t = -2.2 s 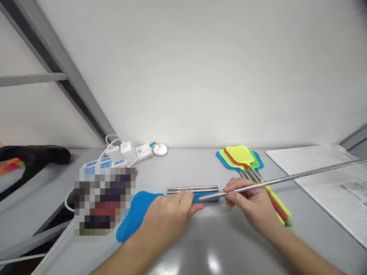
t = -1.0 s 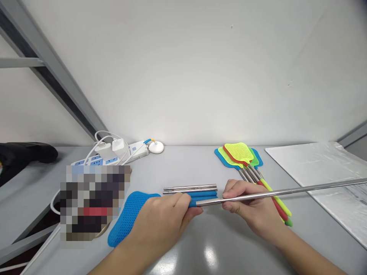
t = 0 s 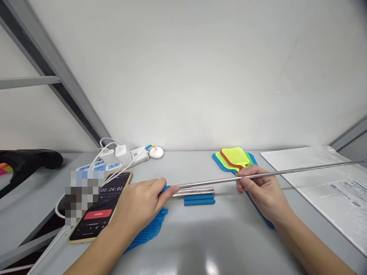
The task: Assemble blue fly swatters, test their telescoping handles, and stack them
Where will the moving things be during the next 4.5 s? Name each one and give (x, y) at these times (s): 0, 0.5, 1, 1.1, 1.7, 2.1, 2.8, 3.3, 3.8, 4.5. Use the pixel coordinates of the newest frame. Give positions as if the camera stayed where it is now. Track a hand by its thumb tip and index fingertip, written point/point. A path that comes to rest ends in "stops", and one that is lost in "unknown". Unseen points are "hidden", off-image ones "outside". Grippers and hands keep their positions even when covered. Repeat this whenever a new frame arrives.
blue telescopic fly swatter: (272, 173) (268, 193) (266, 196) (262, 187) (257, 170) (251, 191) (232, 173) (222, 190) (217, 191) (240, 165)
left hand: (173, 187)/(157, 198) (199, 210)/(179, 214) (194, 205)/(176, 210) (190, 200)/(174, 208) (181, 189)/(167, 202) (198, 208)/(182, 213) (179, 188)/(168, 206) (195, 204)/(181, 211) (192, 202)/(184, 211) (197, 209)/(205, 199)
right hand: (241, 178)/(240, 177) (219, 206)/(220, 202) (222, 200)/(217, 188) (247, 178)/(233, 177) (252, 171)/(249, 171) (217, 200)/(215, 198) (275, 153)/(255, 152) (231, 183)/(215, 182) (223, 186)/(208, 185) (241, 173)/(241, 181)

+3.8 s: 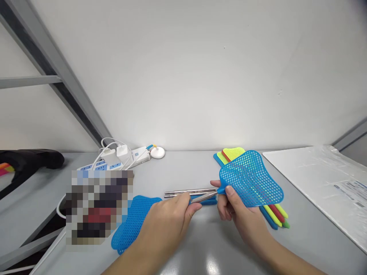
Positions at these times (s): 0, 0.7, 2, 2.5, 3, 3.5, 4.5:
blue telescopic fly swatter: (219, 191) (243, 165) (249, 173) (250, 173) (250, 174) (248, 173) (252, 174)
left hand: (195, 202)/(186, 211) (200, 209)/(207, 200) (195, 206)/(202, 203) stops
right hand: (226, 187)/(211, 185) (243, 173)/(244, 181) (249, 178)/(254, 166) (251, 182)/(252, 176) (251, 181)/(248, 171) (253, 181)/(249, 180) (247, 176)/(246, 173)

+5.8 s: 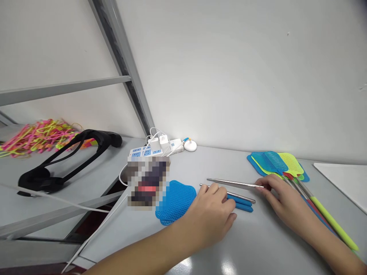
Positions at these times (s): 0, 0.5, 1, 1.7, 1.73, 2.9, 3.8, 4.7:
telescopic metal rod: (235, 183) (314, 199) (305, 197) (278, 214) (279, 215) (243, 215) (182, 159) (158, 208)
blue handle grip: (239, 207) (233, 205) (235, 201) (238, 214) (238, 214) (217, 209) hidden hidden
left hand: (235, 215)/(229, 213) (227, 208)/(224, 208) (239, 209)/(241, 203) (242, 219)/(241, 216) (242, 218)/(241, 216) (204, 183)/(226, 193) (158, 183)/(165, 196) (145, 220)/(152, 230)
right hand: (259, 186)/(257, 188) (337, 166)/(328, 171) (302, 200)/(292, 178) (257, 217)/(238, 202) (256, 216)/(238, 200) (245, 210)/(245, 214) (195, 179)/(196, 149) (162, 222)/(171, 181)

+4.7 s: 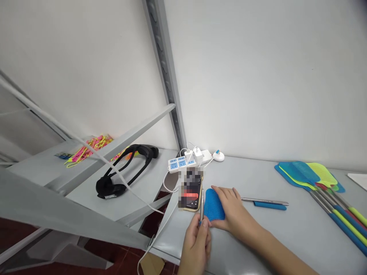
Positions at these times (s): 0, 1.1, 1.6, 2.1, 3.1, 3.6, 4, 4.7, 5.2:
telescopic metal rod: (202, 209) (270, 212) (254, 171) (256, 170) (258, 172) (269, 180) (276, 184) (291, 188) (320, 214)
blue mesh swatter head: (216, 205) (341, 203) (358, 187) (322, 172) (314, 170) (323, 172) (323, 170) (337, 177) outside
left hand: (206, 216)/(207, 226) (264, 215)/(263, 205) (250, 174)/(246, 170) (253, 172)/(248, 170) (256, 175)/(251, 172) (268, 182)/(260, 186) (270, 186)/(263, 196) (284, 192)/(279, 202) (255, 213)/(249, 223)
right hand: (211, 221)/(211, 186) outside/(341, 211) (340, 193)/(336, 205) (316, 174)/(323, 184) (312, 174)/(309, 186) (307, 175)/(314, 191) (301, 175)/(312, 194) (297, 176)/(301, 191) outside

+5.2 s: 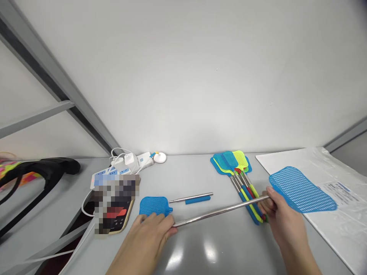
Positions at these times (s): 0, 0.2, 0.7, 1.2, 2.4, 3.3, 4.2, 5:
telescopic metal rod: (221, 211) (236, 213) (287, 248) (242, 260) (194, 220) (199, 214) (235, 217) (236, 216)
blue handle grip: hidden hidden (169, 237) (124, 245) (74, 229) (58, 227) (151, 221) (166, 241)
blue mesh swatter head: (301, 190) (347, 201) outside outside (320, 219) (364, 212) (348, 213) (321, 183)
left hand: (172, 226)/(166, 239) (170, 226)/(166, 235) (183, 254)/(175, 256) (148, 239)/(158, 241) (114, 220)/(124, 227) (72, 219)/(80, 228) (188, 215)/(203, 212) (157, 217)/(167, 221)
right hand: (267, 186)/(275, 206) (296, 190)/(308, 212) outside (310, 244)/(314, 268) (258, 203)/(269, 227) (305, 193)/(315, 220) (270, 201)/(250, 202) (264, 188)/(247, 190)

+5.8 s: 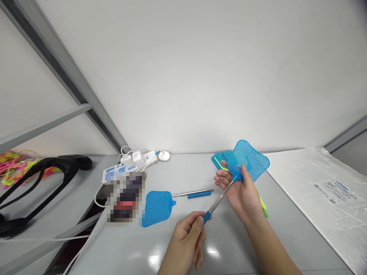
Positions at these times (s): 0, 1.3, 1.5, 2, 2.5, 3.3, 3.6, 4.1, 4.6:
telescopic metal rod: (220, 198) (252, 175) (248, 175) (243, 176) (241, 174) stops
blue handle grip: (204, 220) hidden hidden hidden (256, 194) stops
blue mesh swatter head: (249, 160) (237, 155) (233, 157) (228, 158) stops
telescopic metal rod: (193, 192) (193, 192) (193, 192) (193, 192) (202, 200) (264, 190) (262, 194) (270, 192) (237, 193)
blue handle grip: (200, 195) (200, 195) (200, 195) (200, 195) (200, 195) (213, 205) (217, 203) (211, 210) (204, 210)
left hand: (203, 216)/(208, 218) (195, 205)/(199, 203) (195, 207)/(200, 202) (196, 207)/(202, 203) (198, 211)/(204, 207) (203, 209)/(205, 208) (206, 210)/(208, 206) (204, 210)/(205, 213) (205, 216)/(210, 213)
right hand: (242, 165)/(222, 163) (256, 180)/(252, 171) (252, 180)/(247, 172) (243, 183)/(241, 175) (216, 205)/(213, 203) (262, 199)/(266, 196) (265, 201)/(264, 202) (268, 203)/(261, 209) (217, 198)/(214, 204)

